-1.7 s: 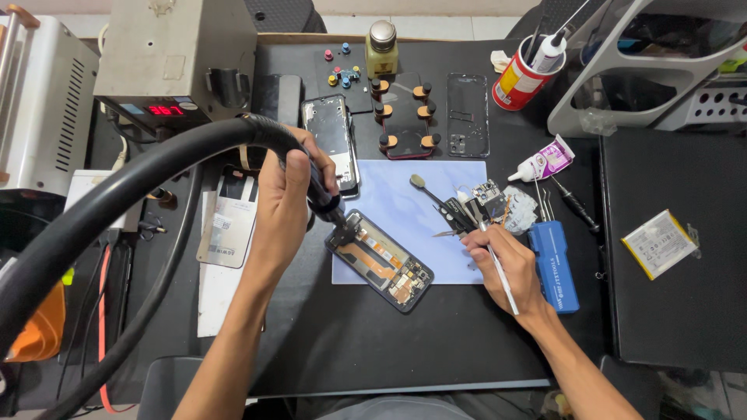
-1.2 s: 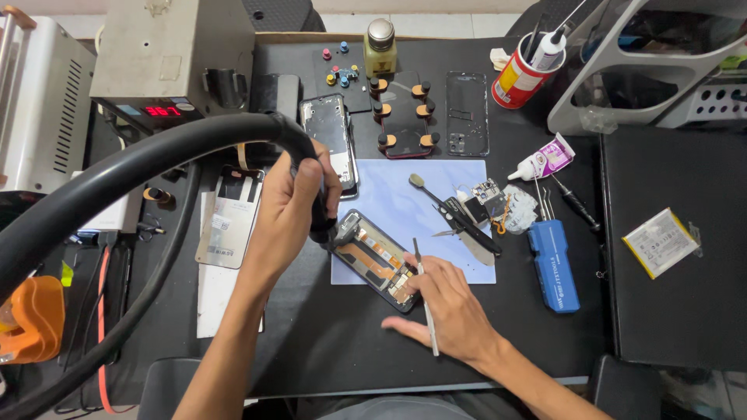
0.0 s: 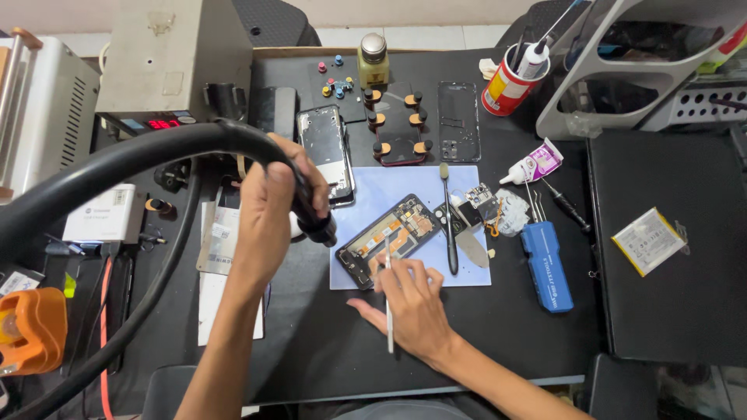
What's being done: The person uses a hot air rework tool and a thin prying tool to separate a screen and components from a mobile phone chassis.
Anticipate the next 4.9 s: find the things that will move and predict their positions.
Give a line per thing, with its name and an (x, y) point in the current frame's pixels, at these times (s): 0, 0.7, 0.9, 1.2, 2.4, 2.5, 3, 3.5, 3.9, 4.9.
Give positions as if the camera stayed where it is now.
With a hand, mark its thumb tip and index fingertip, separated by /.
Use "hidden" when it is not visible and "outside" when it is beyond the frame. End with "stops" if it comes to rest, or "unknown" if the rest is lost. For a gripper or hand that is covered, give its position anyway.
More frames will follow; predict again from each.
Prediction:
black hot air gun with hose: (299, 196) (303, 202) (363, 223) (396, 233) (409, 240) (405, 240) (398, 230) (308, 195) (312, 199) (408, 240)
thin silver prying tool: (389, 301) (504, 290) (527, 259) (513, 263) (513, 263) (513, 262) (506, 268) (407, 311) (429, 313) (501, 258)
left hand: (275, 163)/(305, 171) (267, 169)/(308, 178) (349, 200)/(372, 209) (408, 231)/(414, 231) (431, 253)/(421, 254) (421, 242)/(423, 250) (400, 235)/(416, 229) (258, 192)/(290, 176) (277, 200)/(305, 180) (416, 245)/(425, 238)
right hand: (358, 307)/(376, 281) (474, 261)/(490, 260) (495, 239)/(515, 244) (483, 247)/(501, 248) (481, 246)/(500, 247) (481, 244)/(500, 247) (475, 253)/(491, 255) (383, 300)/(392, 294) (412, 302)/(415, 297) (465, 244)/(485, 243)

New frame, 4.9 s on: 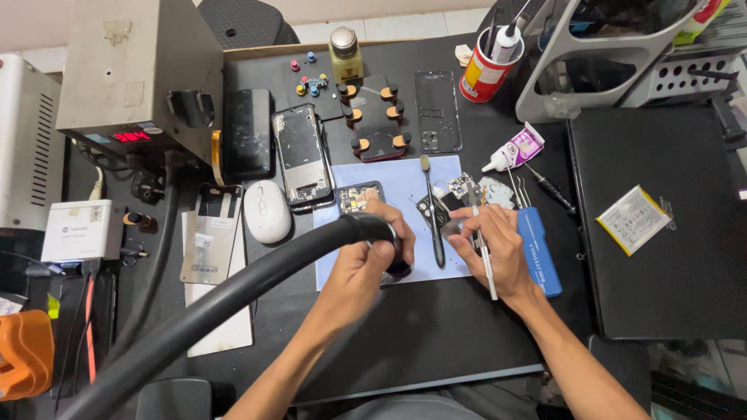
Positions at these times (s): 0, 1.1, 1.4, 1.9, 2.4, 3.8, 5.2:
black hot air gun with hose: (383, 238) (371, 227) (373, 230) (372, 228) (377, 230) (388, 239) (387, 236)
left hand: (389, 243)/(402, 235) (372, 233)/(388, 218) (380, 237)/(395, 226) (378, 230)/(390, 226) (383, 234)/(396, 234) (390, 246)/(407, 240) (389, 235)/(405, 244)

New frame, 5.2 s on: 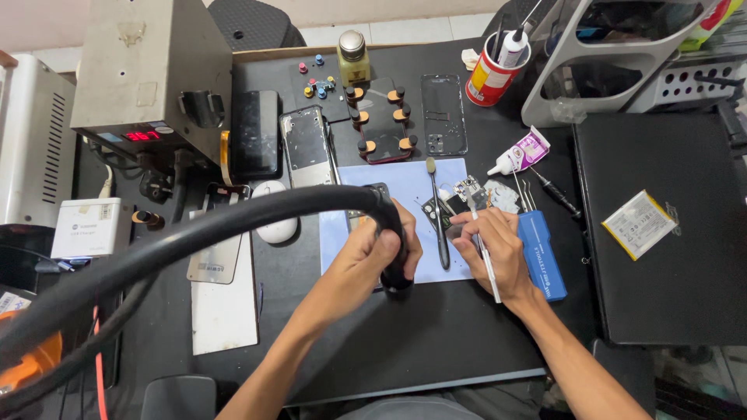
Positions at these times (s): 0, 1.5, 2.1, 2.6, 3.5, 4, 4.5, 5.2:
left hand: (393, 234)/(408, 244) (384, 237)/(403, 241) (399, 241)/(413, 246) (397, 244)/(405, 240) (404, 248)/(416, 249) (394, 247)/(402, 232) (389, 245)/(402, 237) (394, 239)/(408, 236)

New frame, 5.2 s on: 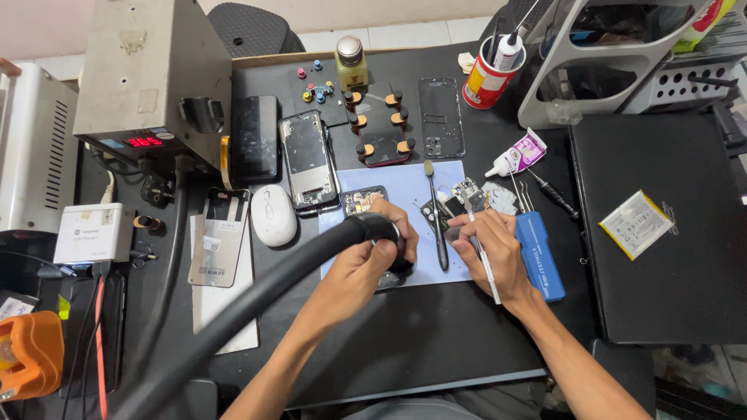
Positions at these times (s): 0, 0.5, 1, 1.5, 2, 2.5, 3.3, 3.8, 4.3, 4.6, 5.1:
left hand: (393, 240)/(407, 236) (385, 241)/(406, 237) (386, 238)/(393, 225) (391, 239)/(402, 232) (397, 246)/(409, 246) (390, 242)/(399, 233) (390, 240)/(402, 237) (387, 241)/(396, 231) (391, 239)/(407, 239) (391, 242)/(394, 227) (393, 242)/(409, 241)

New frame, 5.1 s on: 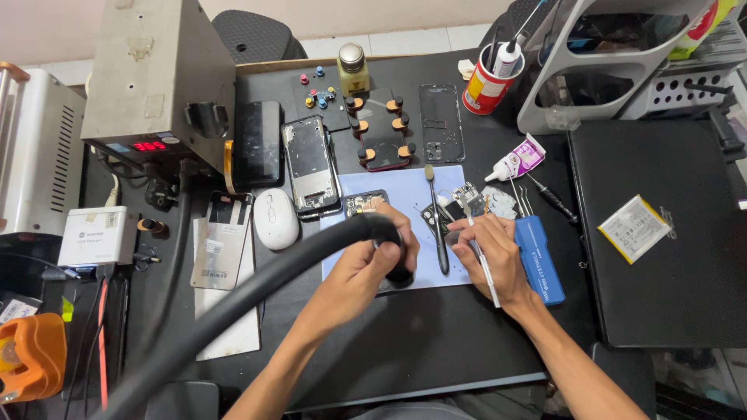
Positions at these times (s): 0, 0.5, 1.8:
black hot air gun with hose: (390, 239) (366, 222) (396, 244)
left hand: (394, 244)/(410, 243) (375, 231)/(384, 215) (405, 255)/(409, 259)

